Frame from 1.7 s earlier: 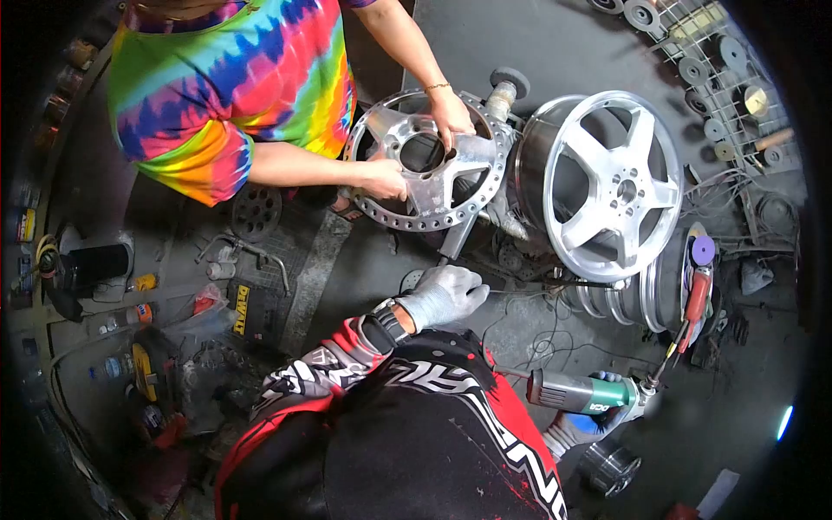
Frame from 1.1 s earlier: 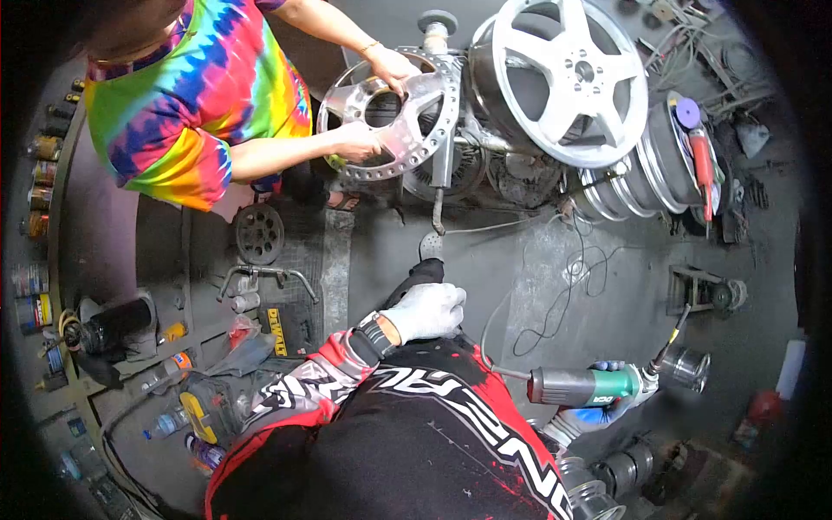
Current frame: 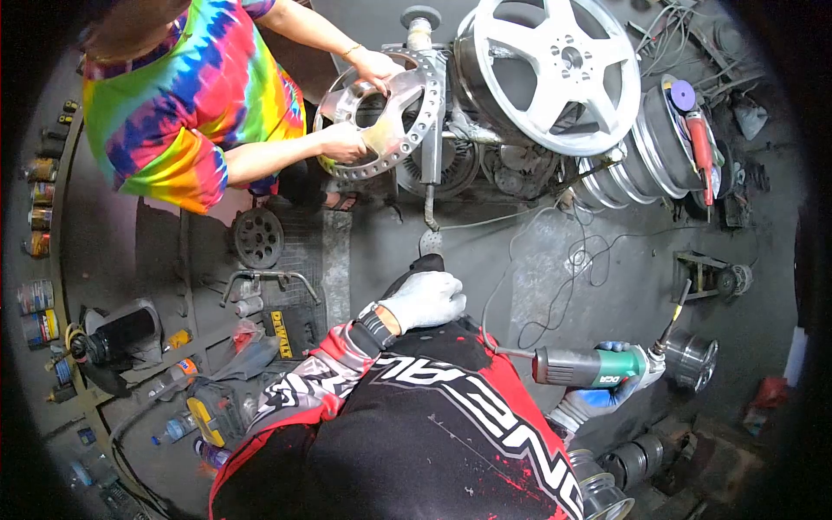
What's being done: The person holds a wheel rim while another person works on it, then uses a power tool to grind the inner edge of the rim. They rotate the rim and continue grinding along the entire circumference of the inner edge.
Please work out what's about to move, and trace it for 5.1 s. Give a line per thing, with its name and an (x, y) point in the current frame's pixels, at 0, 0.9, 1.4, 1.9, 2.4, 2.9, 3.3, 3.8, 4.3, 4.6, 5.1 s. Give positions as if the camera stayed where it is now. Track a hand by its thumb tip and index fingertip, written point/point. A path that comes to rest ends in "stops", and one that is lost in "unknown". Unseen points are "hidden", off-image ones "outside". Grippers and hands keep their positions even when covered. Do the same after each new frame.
green angle grinder with sanding bit: (599, 368) (636, 274) (635, 252) (638, 244) (641, 261) (640, 260) (639, 261) (669, 247) (678, 215) (679, 210) (693, 212)
left hand: (462, 298)/(447, 297) (494, 210)/(479, 211) (485, 200)/(469, 206) (489, 200)/(473, 206) (490, 200)/(475, 207) (487, 204)/(472, 210) (489, 201)/(475, 207) (565, 192)/(556, 192) (668, 237)/(654, 198) (673, 236)/(652, 210) (684, 240)/(667, 213)
right hand: (636, 376)/(633, 344) (675, 275)/(658, 249) (675, 252)/(658, 226) (679, 243)/(660, 217) (680, 262)/(665, 235) (680, 259)/(665, 233) (677, 262)/(664, 234) (702, 253)/(691, 223) (697, 216)/(679, 195) (699, 209)/(676, 189) (722, 224)/(691, 185)

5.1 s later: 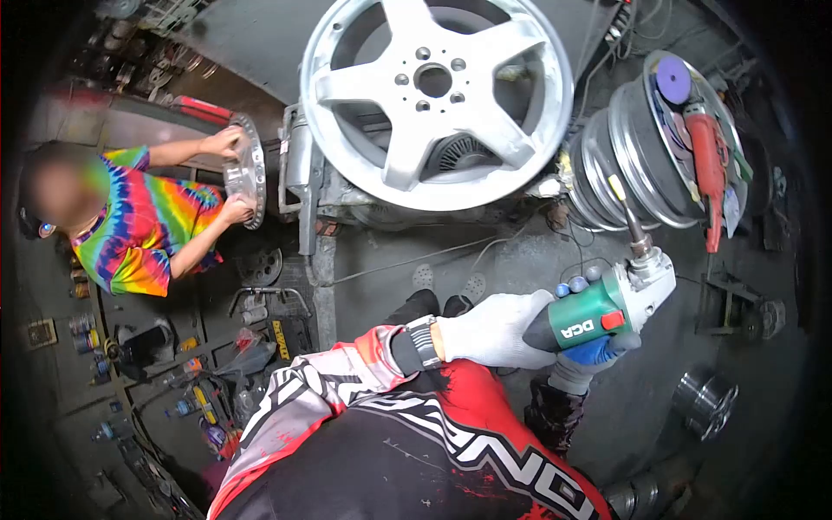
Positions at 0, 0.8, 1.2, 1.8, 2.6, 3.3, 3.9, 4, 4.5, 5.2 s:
green angle grinder with sanding bit: (589, 315) (517, 294) (493, 301) (533, 282) (532, 289) (520, 280) (481, 300) (477, 299) (420, 307) (500, 279)
left hand: (548, 358)/(550, 306) (485, 312)/(486, 294) (464, 308)/(473, 301) (541, 252)/(551, 250) (543, 271)/(536, 264) (525, 268)/(530, 249) (473, 311)/(478, 270) (470, 308)/(482, 282) (379, 282)/(401, 268) (479, 283)/(464, 250)
right hand: (642, 346)/(603, 267) (563, 305)/(542, 257) (527, 298)/(519, 267) (575, 283)/(558, 254) (569, 292)/(555, 263) (531, 292)/(542, 267) (433, 323)/(464, 269) (433, 307)/(450, 272) (429, 318)/(431, 280) (542, 301)/(530, 257)

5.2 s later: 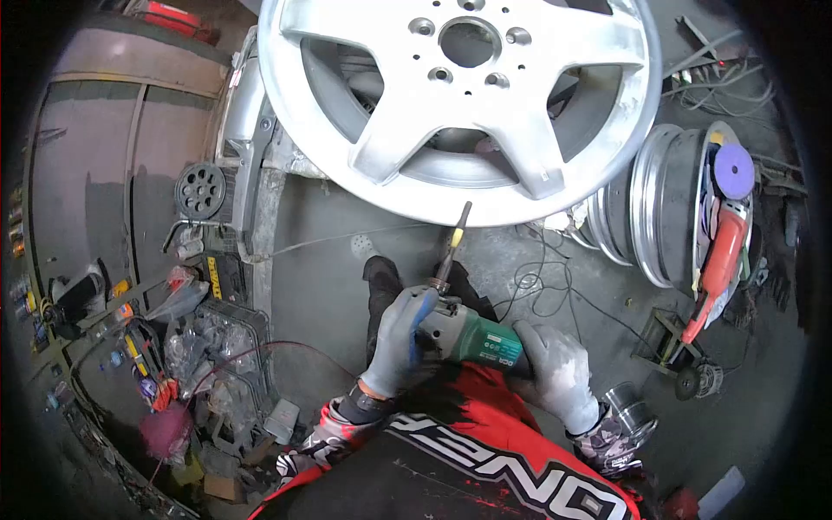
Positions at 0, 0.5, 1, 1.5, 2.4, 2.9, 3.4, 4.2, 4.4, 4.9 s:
green angle grinder with sanding bit: (473, 338) (438, 331) (435, 328) (419, 330) (463, 342) (394, 326) (420, 338) (393, 328) (384, 325) (385, 324)
left hand: (447, 333)/(438, 290) (401, 312)/(395, 289) (394, 310)/(387, 285) (371, 303)/(381, 295) (441, 335)/(423, 289) (345, 292)/(353, 280) (365, 299)/(380, 294) (340, 289)/(351, 287) (347, 295)/(348, 284) (334, 280)/(354, 287)
right hand: (512, 371)/(517, 324) (485, 363)/(481, 312) (475, 367)/(475, 310) (463, 370)/(460, 310) (494, 384)/(501, 328) (438, 366)/(434, 305) (458, 376)/(458, 323) (437, 370)/(438, 308) (430, 369)/(427, 305) (433, 367)/(434, 306)

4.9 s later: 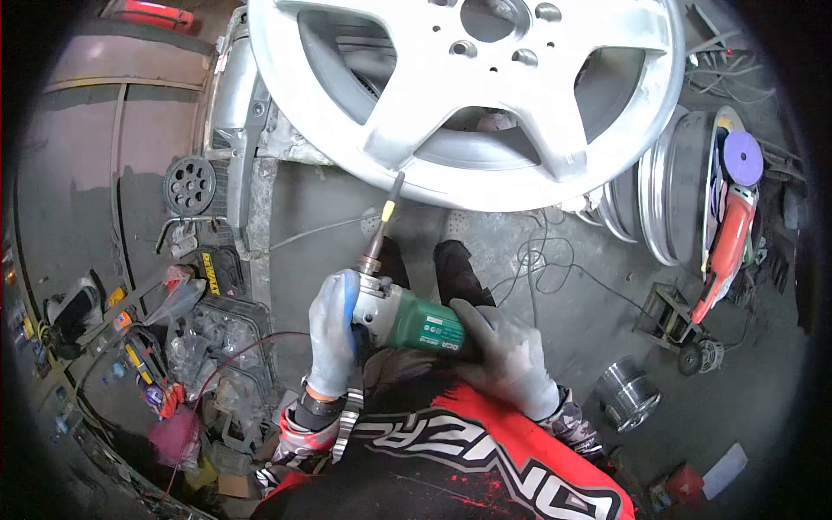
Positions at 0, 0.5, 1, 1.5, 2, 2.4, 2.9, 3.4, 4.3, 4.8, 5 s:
green angle grinder with sanding bit: (408, 321) (456, 330) (472, 332) (469, 330) (485, 331) (458, 324) (488, 329) (468, 328) (491, 331) (442, 319) (437, 317)
left hand: (351, 278)/(371, 283) (408, 299)/(412, 285) (414, 293)/(417, 281) (415, 299)/(417, 286) (429, 292)/(430, 286) (404, 299)/(404, 288) (455, 312)/(444, 284) (424, 308)/(418, 286) (444, 308)/(438, 285) (416, 319)/(383, 275) (387, 289)/(383, 272)
right hand: (459, 361)/(459, 299) (499, 369)/(502, 312) (503, 368)/(509, 311) (499, 359)/(505, 306) (513, 356)/(513, 310) (495, 347)/(489, 300) (523, 354)/(522, 312) (503, 356)/(500, 307) (523, 359)/(521, 311) (485, 347)/(477, 296) (481, 345)/(474, 292)

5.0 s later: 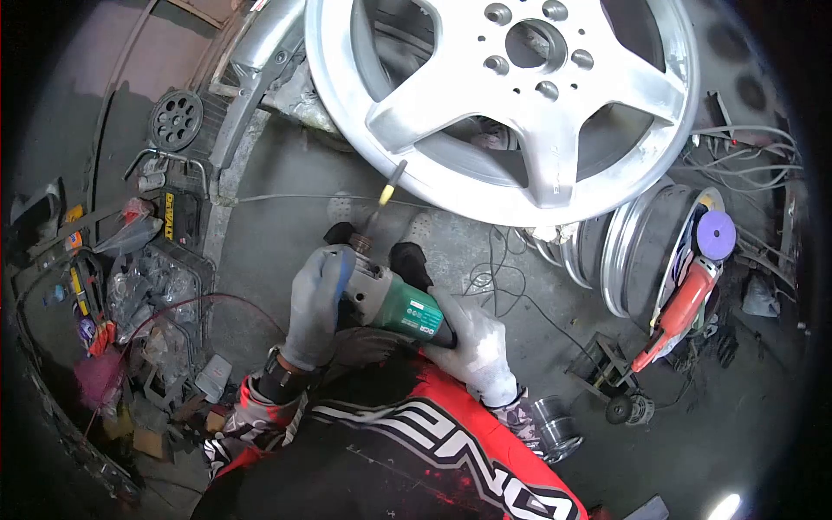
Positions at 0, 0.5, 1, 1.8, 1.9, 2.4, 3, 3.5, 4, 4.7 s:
green angle grinder with sanding bit: (395, 304) (422, 319) (401, 315) (412, 319) (430, 327) (379, 303) (406, 311) (432, 324) (405, 307) (381, 302)
left hand: (354, 265)/(353, 248) (385, 294)/(388, 263) (354, 268)/(358, 264) (371, 271)/(378, 266) (394, 292)/(395, 276) (334, 268)/(337, 253) (378, 281)/(373, 260) (396, 288)/(397, 263) (354, 251)/(364, 249) (339, 262)/(342, 245)
right hand: (431, 343)/(436, 289) (449, 359)/(456, 307) (431, 353)/(441, 300) (441, 357)/(452, 305) (455, 365)/(467, 313) (414, 346)/(424, 287) (436, 356)/(448, 300) (451, 367)/(468, 314) (428, 353)/(441, 297) (407, 352)/(423, 292)

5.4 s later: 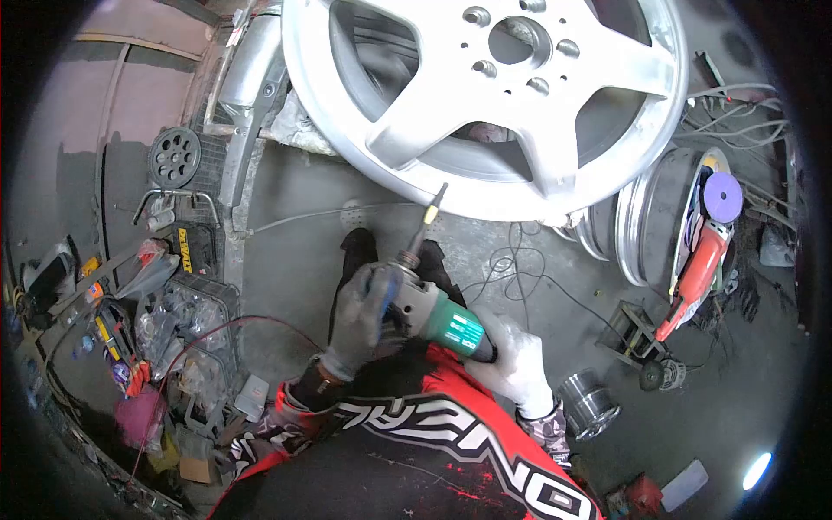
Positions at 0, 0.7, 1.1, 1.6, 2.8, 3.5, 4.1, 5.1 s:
green angle grinder with sanding bit: (442, 321) (465, 323) (428, 306) (432, 307) (459, 311) (472, 312) (455, 305) (459, 299)
left hand: (400, 294)/(392, 267) (418, 282)/(422, 270) (374, 267)/(381, 261) (373, 264)/(382, 263) (414, 274)/(404, 266) (426, 265)/(421, 261) (404, 258)/(400, 254) (410, 246)/(406, 250)
right hand: (469, 356)/(473, 304) (486, 360)/(496, 309) (463, 341)/(465, 287) (466, 341)/(465, 287) (485, 342)/(486, 289) (492, 348)/(496, 294) (477, 343)/(479, 287) (480, 336)/(481, 280)

